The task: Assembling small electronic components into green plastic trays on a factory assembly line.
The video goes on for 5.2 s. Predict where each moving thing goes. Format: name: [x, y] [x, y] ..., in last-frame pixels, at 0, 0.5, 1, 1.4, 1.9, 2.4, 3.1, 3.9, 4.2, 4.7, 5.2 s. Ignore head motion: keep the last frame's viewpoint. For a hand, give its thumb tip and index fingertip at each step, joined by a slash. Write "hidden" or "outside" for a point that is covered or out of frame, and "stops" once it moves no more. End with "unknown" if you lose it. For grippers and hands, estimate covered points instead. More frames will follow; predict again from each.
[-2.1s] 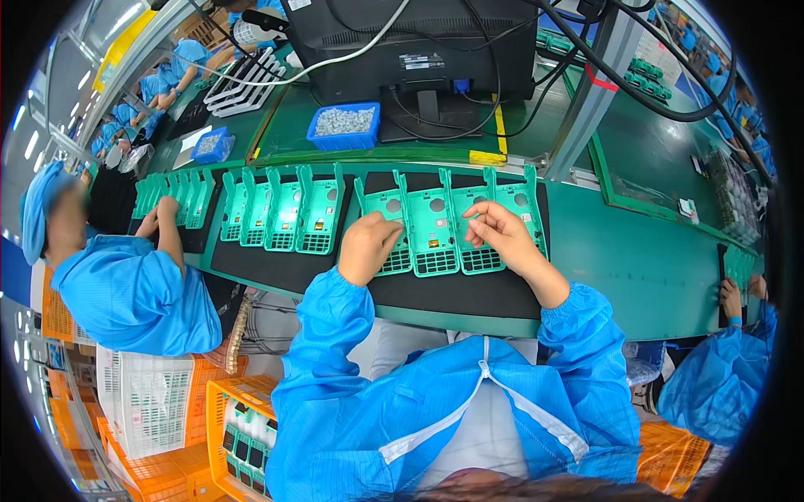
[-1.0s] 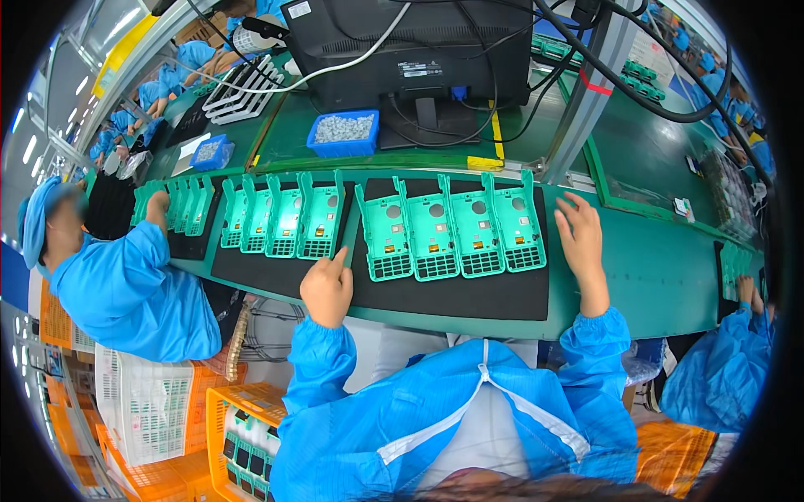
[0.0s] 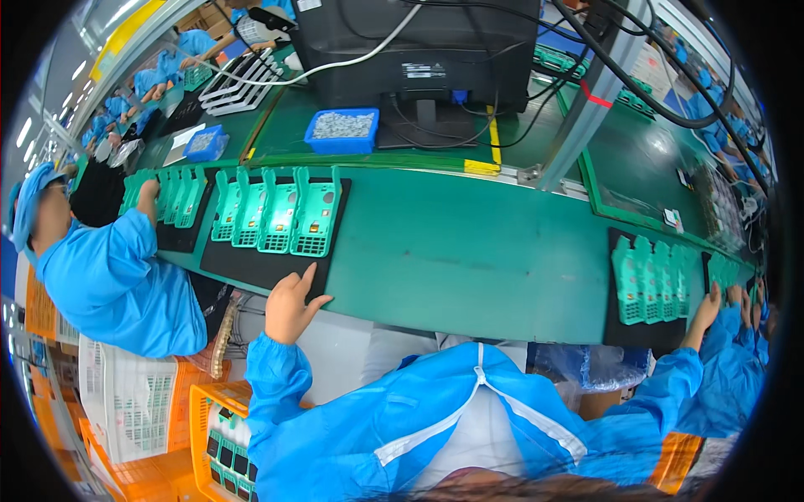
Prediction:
black mat with four green plastic trays: [271, 226] [266, 222] [381, 244] [444, 240] [436, 234] [443, 235] stops
left hand: [326, 298]/[312, 266] [296, 289]/[301, 266] [477, 321]/[485, 309] [523, 330]/[539, 309] [522, 263]/[524, 264] [473, 178]/[499, 192] [493, 204]/[503, 197] [505, 216]/[508, 207] [507, 220]/[508, 212] [507, 224]/[507, 221] [506, 241]/[506, 233]
right hand: [709, 290]/[714, 280] [603, 243]/[596, 235] [535, 257]/[523, 246] [538, 233]/[536, 207] [523, 191]/[521, 175] [515, 210]/[514, 200] [512, 214]/[515, 210] [518, 208]/[512, 210] [535, 193]/[526, 194] [529, 192]/[521, 193] [525, 194]/[518, 194]

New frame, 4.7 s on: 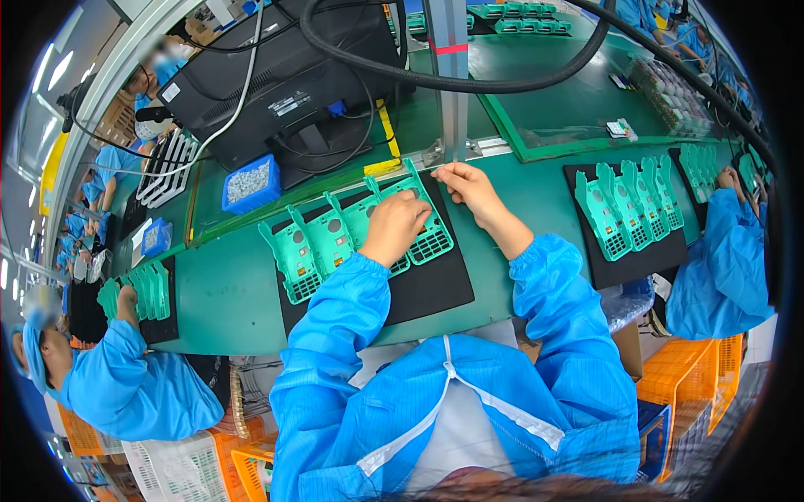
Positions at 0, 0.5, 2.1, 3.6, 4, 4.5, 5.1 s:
small white component: hidden hidden [415, 196] [391, 232] [391, 232] [387, 230] hidden
left hand: [427, 215]/[426, 212] [433, 231]/[431, 223] [391, 199]/[400, 182] [388, 238]/[388, 231] [388, 240]/[388, 233] [393, 253]/[391, 240] [351, 216]/[394, 210]
right hand: [439, 172]/[434, 176] [437, 176]/[431, 178] [420, 199]/[421, 195] [428, 189]/[422, 184] [428, 190]/[422, 185] [424, 193]/[418, 188] [404, 232]/[396, 225]

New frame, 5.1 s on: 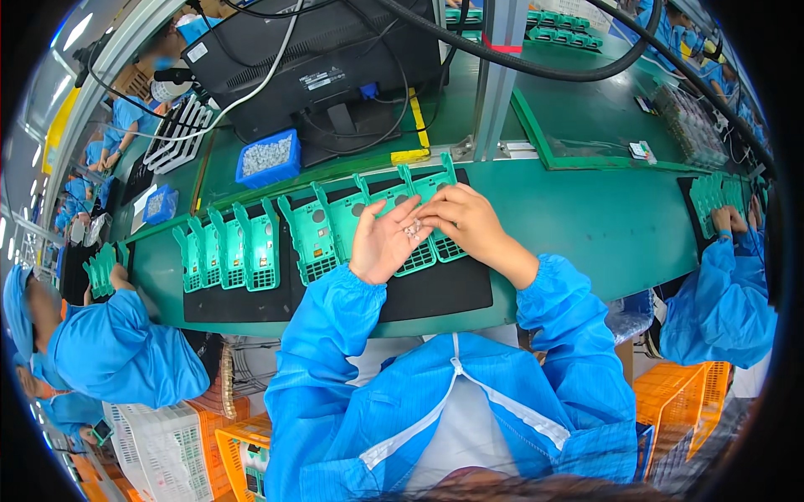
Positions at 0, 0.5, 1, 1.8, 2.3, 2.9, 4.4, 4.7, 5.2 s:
small white component: hidden hidden [425, 215] [370, 230] [367, 225] hidden hidden [362, 227] [362, 227]
small white component: hidden hidden hidden hidden hidden hidden [373, 246] [322, 231] [331, 233]
left hand: [379, 201]/[422, 200] [386, 206]/[419, 194] [425, 229]/[421, 212] [366, 238]/[366, 233] [370, 237]/[370, 231] [363, 229]/[366, 219] [366, 256]/[365, 246] [318, 236]/[316, 229] [330, 241]/[328, 235]
right hand: [431, 223]/[424, 215] [431, 227]/[429, 218] [432, 213]/[428, 215] [440, 204]/[438, 207] [439, 205]/[435, 208] [432, 215]/[430, 215] [377, 242]/[375, 249] [390, 235]/[383, 235] [391, 238]/[383, 239]

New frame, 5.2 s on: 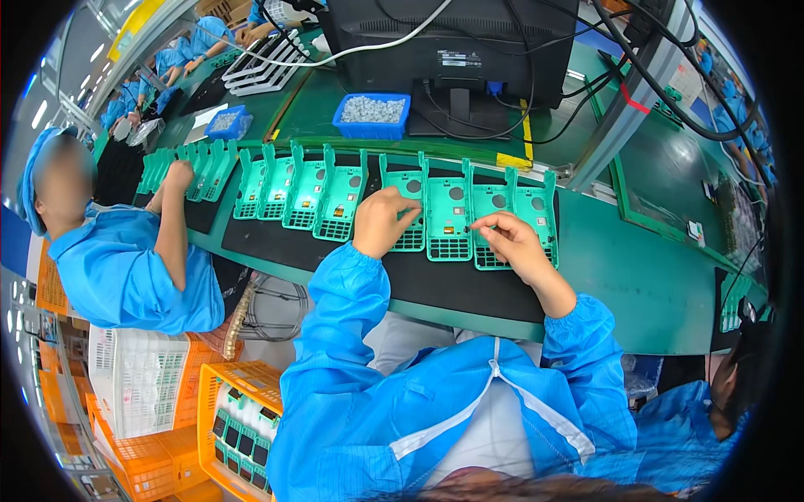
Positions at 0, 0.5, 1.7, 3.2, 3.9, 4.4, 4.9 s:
black mat with four green plastic trays: [467, 232] [467, 232] [512, 250] [575, 299] [692, 317] stops
black mat with four green plastic trays: [297, 206] [297, 206] [297, 206] [306, 198] [459, 243] [479, 236] [482, 244]
left hand: [415, 213]/[415, 207] [416, 226]/[417, 215] [349, 260]/[344, 233] [343, 265]/[344, 250] [523, 316]/[531, 308] [526, 328]/[544, 307] [548, 209]/[563, 218]
right hand: [483, 230]/[473, 229] [488, 229]/[478, 226] [593, 269]/[601, 240] [631, 294]/[639, 289] [721, 259]/[726, 246] [554, 217]/[551, 197] [566, 200]/[571, 181]

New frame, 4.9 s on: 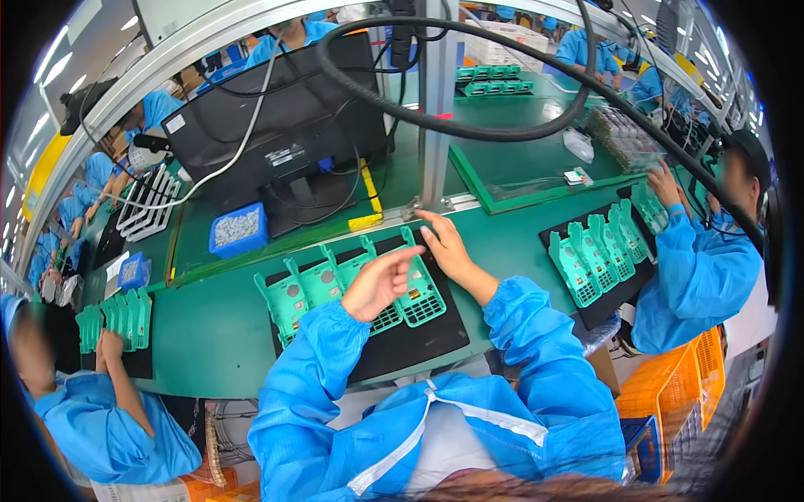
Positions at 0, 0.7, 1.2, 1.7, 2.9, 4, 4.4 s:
small white component: hidden hidden hidden hidden [411, 259] [420, 277] hidden
left hand: [399, 252]/[421, 251] [368, 258]/[401, 250] [382, 279]/[405, 255] [387, 283]/[407, 255] [405, 271]/[404, 260] [417, 283]/[415, 279] [419, 290]/[418, 286]
right hand: [423, 233]/[420, 214] [402, 286]/[394, 275] [404, 290]/[396, 285] [410, 288]/[396, 281] [416, 258]/[418, 249] [419, 241]/[414, 235] [419, 242]/[415, 235]

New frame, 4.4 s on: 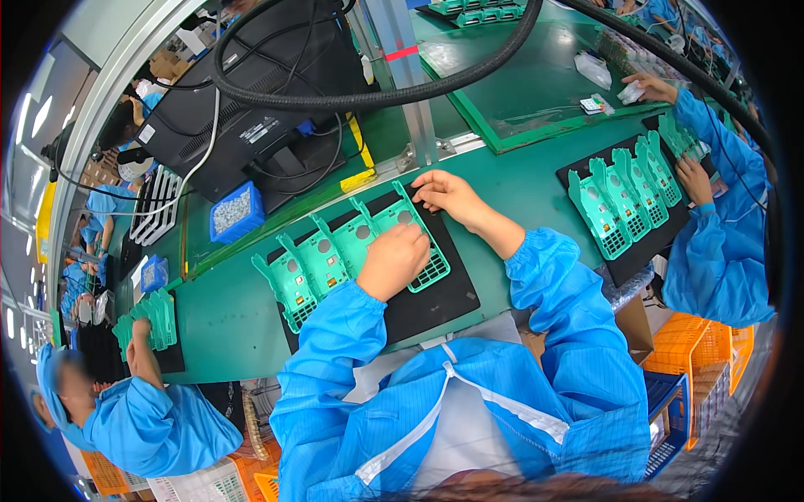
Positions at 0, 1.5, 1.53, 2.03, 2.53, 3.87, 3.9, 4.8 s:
handful of small white components: hidden [381, 235] [381, 235] hidden hidden hidden hidden [353, 250]
small white component: hidden [402, 211] [400, 212] [394, 221] [400, 224] [375, 247] [375, 247] hidden
left hand: [424, 248]/[422, 244] [373, 218]/[393, 202] [374, 219]/[390, 203] [394, 234]/[388, 219] [397, 236]/[392, 224] [388, 271]/[385, 259] [387, 272]/[385, 259] [320, 233]/[355, 218]
right hand: [420, 194]/[415, 187] [408, 218]/[407, 212] [408, 216]/[407, 211] [406, 219]/[400, 215] [406, 219]/[407, 209] [410, 208]/[403, 205] [409, 208]/[403, 205] [364, 246]/[360, 240]

